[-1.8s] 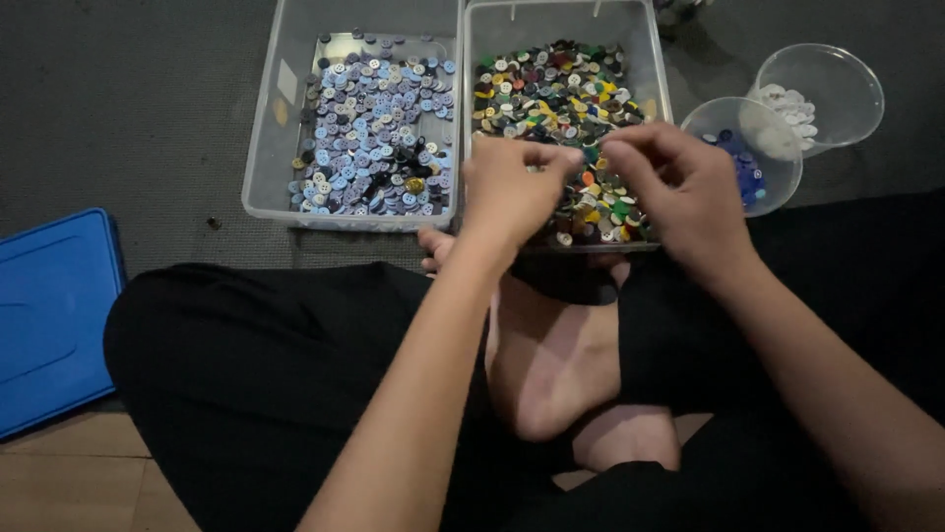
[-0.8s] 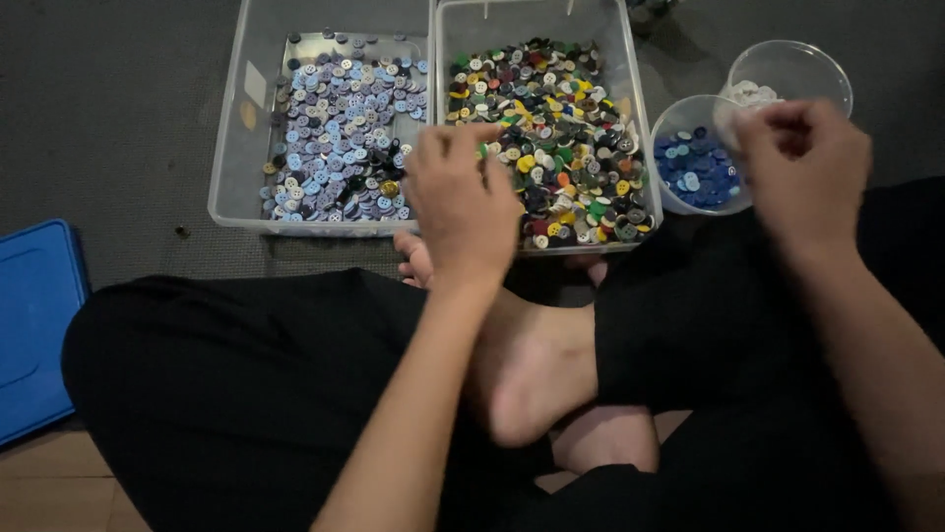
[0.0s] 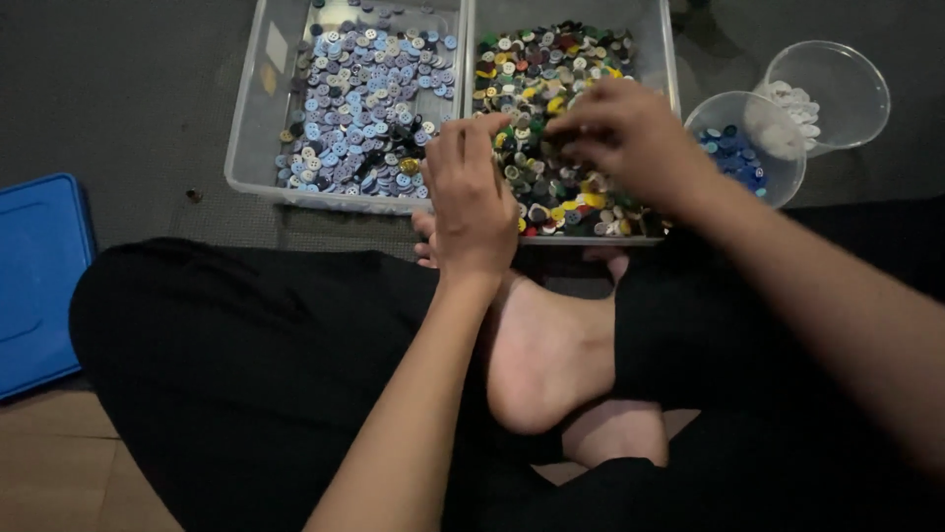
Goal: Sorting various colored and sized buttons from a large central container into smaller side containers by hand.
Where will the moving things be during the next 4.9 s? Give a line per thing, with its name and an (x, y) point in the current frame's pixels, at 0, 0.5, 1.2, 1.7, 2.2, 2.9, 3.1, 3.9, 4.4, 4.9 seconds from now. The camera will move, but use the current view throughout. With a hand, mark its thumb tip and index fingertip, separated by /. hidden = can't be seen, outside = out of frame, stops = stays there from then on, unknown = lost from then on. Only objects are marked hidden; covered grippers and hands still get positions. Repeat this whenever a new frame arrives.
left hand: (491, 174)/(507, 117) (490, 174)/(509, 116) (488, 172)/(511, 120) (491, 158)/(516, 132) (487, 156)/(517, 136) (499, 176)/(515, 134) (503, 176)/(516, 139) (526, 201)/(523, 178) (516, 137)/(527, 115) (504, 147)/(520, 124)
right hand: (573, 151)/(553, 133) (590, 180)/(582, 154) (663, 145)/(659, 133) (538, 193)/(527, 157) (571, 153)/(564, 122) (637, 183)/(633, 154) (602, 232)/(603, 187) (643, 179)/(637, 144) (633, 153)/(622, 126) (588, 183)/(565, 148)

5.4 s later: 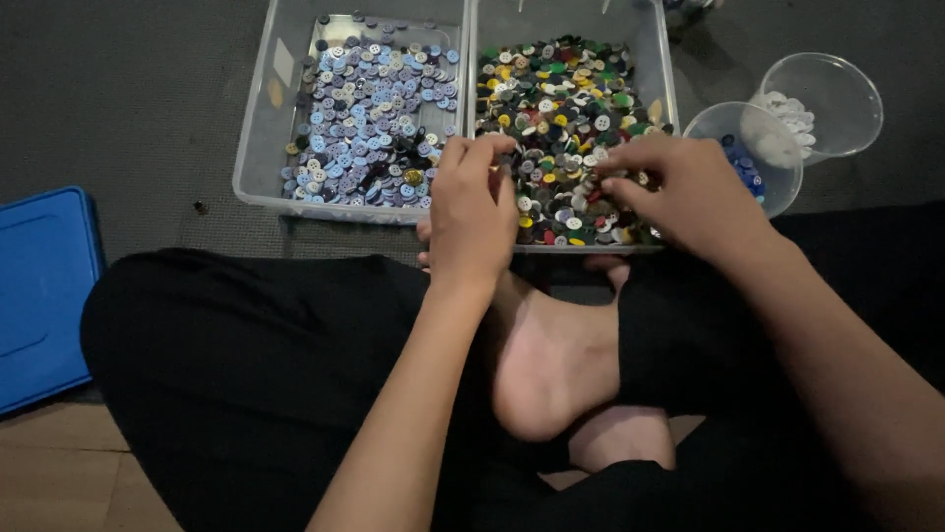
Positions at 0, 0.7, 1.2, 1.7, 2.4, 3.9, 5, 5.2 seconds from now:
left hand: (501, 168)/(513, 149) (470, 180)/(486, 132) (467, 173)/(488, 166) (488, 169)/(494, 157) (556, 160)/(542, 154) (496, 157)/(500, 144) (519, 170)/(518, 148) (516, 166)/(518, 150)
right hand: (611, 190)/(603, 168) (524, 179)/(508, 129) (597, 212)/(593, 203) (577, 193)/(571, 175) (742, 135)/(756, 111) (595, 178)/(595, 172) (533, 177)/(546, 139) (534, 186)/(525, 151)

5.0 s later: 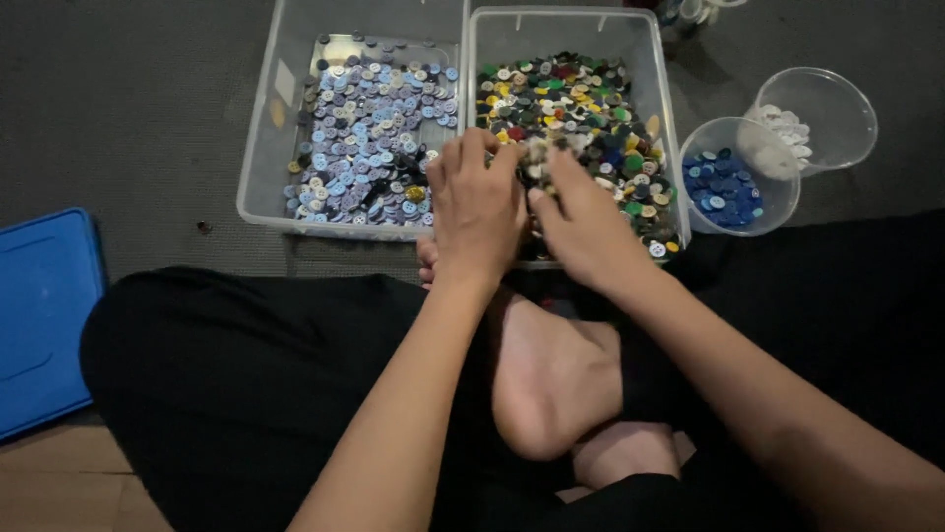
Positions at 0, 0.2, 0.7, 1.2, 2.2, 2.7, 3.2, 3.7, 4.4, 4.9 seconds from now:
left hand: (518, 182)/(517, 160) (516, 178)/(518, 162) (502, 177)/(515, 159) (499, 180)/(514, 161) (497, 177)/(512, 161) (498, 174)/(514, 158) (501, 176)/(498, 172) (506, 177)/(509, 164) (538, 110)/(535, 110) (545, 91)/(548, 89)
right hand: (532, 189)/(545, 152) (533, 198)/(524, 164) (539, 164)/(542, 150) (591, 202)/(604, 167) (564, 151)/(557, 141) (591, 119)/(603, 97) (510, 150)/(499, 134) (618, 118)/(610, 112) (606, 118)/(606, 114) (622, 101)/(609, 107)

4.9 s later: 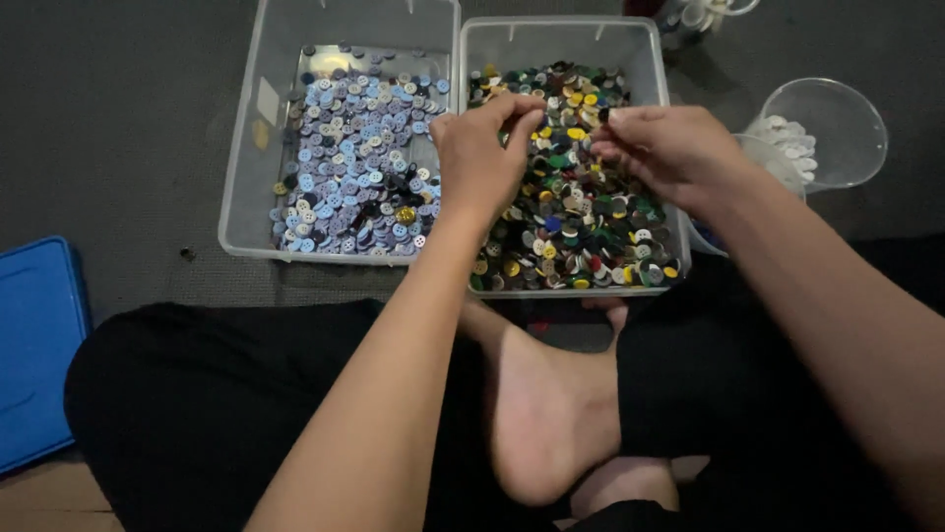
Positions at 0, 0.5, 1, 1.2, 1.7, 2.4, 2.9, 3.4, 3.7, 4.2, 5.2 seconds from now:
small pale lavender button: (542, 106) (531, 126) (532, 121) (532, 119) (564, 151) hidden hidden hidden hidden hidden hidden
light blue button: hidden hidden hidden hidden hidden hidden hidden (598, 143) (634, 184) hidden hidden
left hand: (538, 116)/(542, 112) (525, 135)/(533, 129) (523, 131)/(533, 125) (522, 132)/(531, 122) (562, 153)/(571, 128) (550, 145)/(550, 142) (548, 133)/(544, 128) (578, 138)/(576, 157) (606, 178)/(590, 192) (529, 145)/(520, 135) (590, 120)/(603, 111)
right hand: (620, 120)/(606, 126) (634, 129)/(630, 123) (602, 105)/(615, 96) (598, 107)/(619, 100) (565, 167)/(567, 147) (635, 157)/(634, 147) (589, 160)/(591, 156) (621, 146)/(621, 149) (649, 181)/(658, 173) (634, 149)/(631, 133) (727, 136)/(726, 122)

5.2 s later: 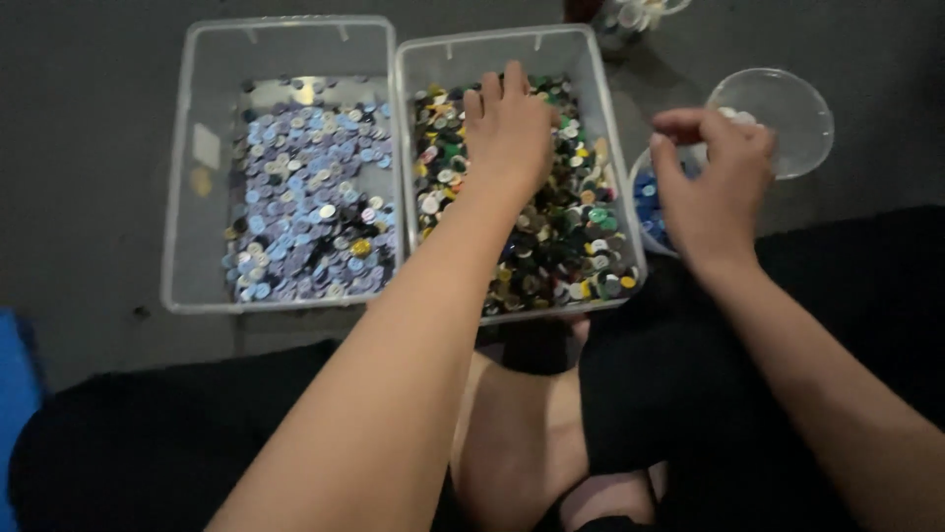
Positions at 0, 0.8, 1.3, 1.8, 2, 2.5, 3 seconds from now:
left hand: (531, 133)/(544, 123) (603, 179)/(594, 184) (516, 235)/(520, 212) (429, 224)/(412, 193) (425, 224)/(411, 195) (423, 232)/(405, 197) (422, 235)/(405, 198)
right hand: (662, 143)/(660, 130) (642, 199)/(648, 171) (682, 200)/(686, 178) (480, 205)/(472, 179) (488, 204)/(495, 194) (489, 180)/(488, 167) (496, 188)/(501, 179)

